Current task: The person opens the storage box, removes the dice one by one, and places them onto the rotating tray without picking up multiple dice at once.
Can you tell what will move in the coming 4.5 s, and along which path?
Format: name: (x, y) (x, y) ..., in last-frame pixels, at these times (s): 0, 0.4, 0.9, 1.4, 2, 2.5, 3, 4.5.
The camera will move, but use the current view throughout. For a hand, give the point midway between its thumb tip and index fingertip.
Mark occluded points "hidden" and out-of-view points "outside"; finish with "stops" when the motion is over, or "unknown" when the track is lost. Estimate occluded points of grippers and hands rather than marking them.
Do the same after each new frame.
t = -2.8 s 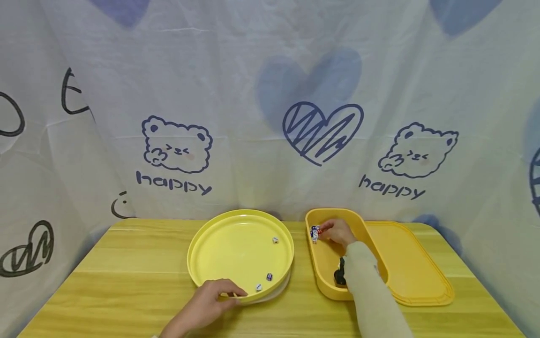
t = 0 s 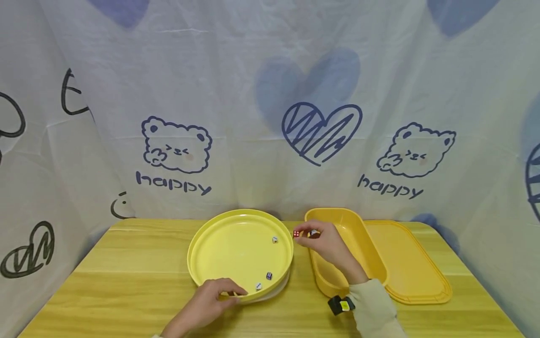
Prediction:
red die: (296, 234) (288, 242) (276, 255) (277, 254) (277, 255) (272, 271) stops
right hand: (292, 232) (283, 241) (273, 252) (274, 252) (274, 252) (277, 247) (280, 244) (314, 216)

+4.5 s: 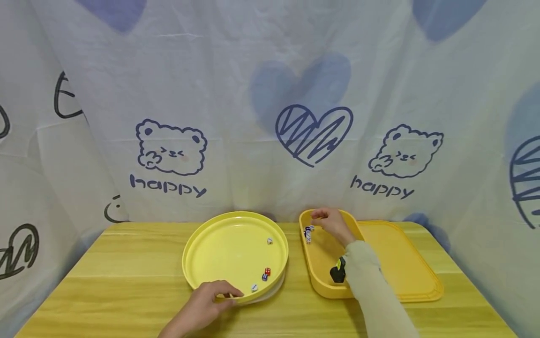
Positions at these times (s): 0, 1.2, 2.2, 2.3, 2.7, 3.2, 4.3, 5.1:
white die: (308, 234) (308, 234) (310, 229) (311, 226) (312, 218) (305, 218) (283, 248) (252, 262)
right hand: (308, 217) (304, 238) (307, 227) (308, 224) (308, 216) (300, 216) (280, 245) (251, 258)

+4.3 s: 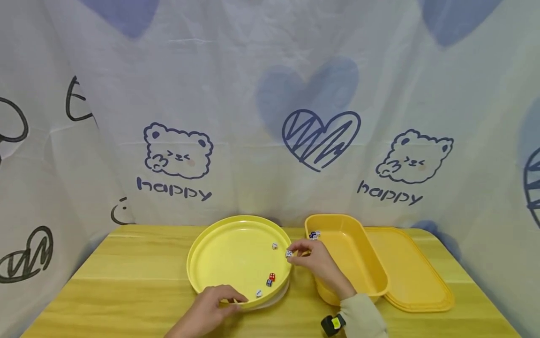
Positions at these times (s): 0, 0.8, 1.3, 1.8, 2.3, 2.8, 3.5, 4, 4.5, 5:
white die: (289, 253) (257, 267) (262, 264) (263, 264) (264, 281) stops
right hand: (285, 250) (256, 263) (260, 260) (261, 260) (263, 254) (262, 256) (270, 243) (305, 201) (315, 220) (313, 228)

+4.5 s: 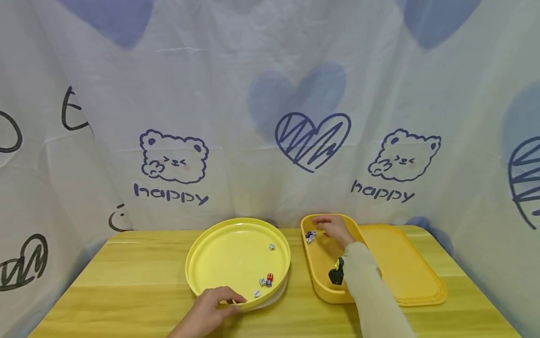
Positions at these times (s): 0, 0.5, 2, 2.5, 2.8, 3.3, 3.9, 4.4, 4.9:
white die: (314, 234) (314, 234) (316, 231) (317, 217) (319, 211) (319, 209) (308, 232) (292, 245) (269, 267)
right hand: (311, 220) (310, 229) (311, 230) (312, 216) (314, 210) (314, 208) (302, 230) (287, 244) (266, 264)

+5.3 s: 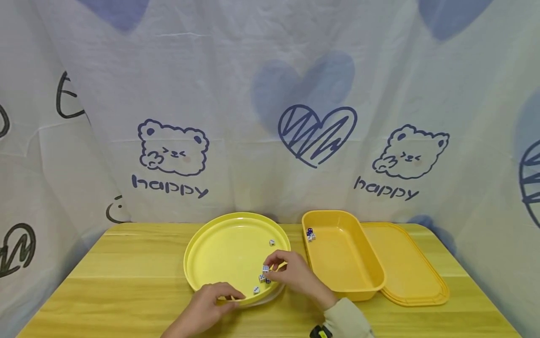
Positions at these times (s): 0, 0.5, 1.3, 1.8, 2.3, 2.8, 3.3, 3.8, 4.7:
white die: (266, 269) (264, 277) (264, 275) (269, 280) stops
right hand: (263, 265) (262, 273) (263, 271) (265, 263) (287, 227) (307, 202) (310, 220) (310, 231) (309, 231)

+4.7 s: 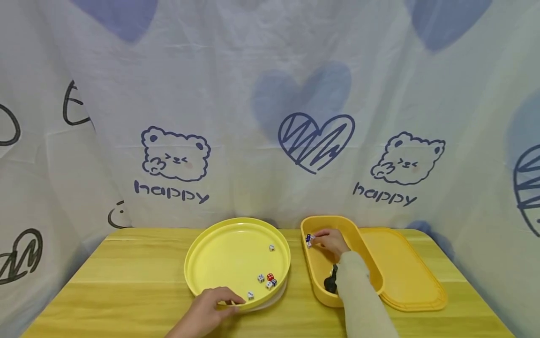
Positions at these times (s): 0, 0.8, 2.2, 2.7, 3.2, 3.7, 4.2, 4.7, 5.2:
white die: (312, 240) (313, 212) (301, 241) (283, 252) (262, 268) (258, 277) (259, 278) (261, 277) (265, 288)
right hand: (309, 236) (308, 212) (297, 239) (280, 249) (261, 265) (257, 274) (257, 274) (259, 274) (261, 266)

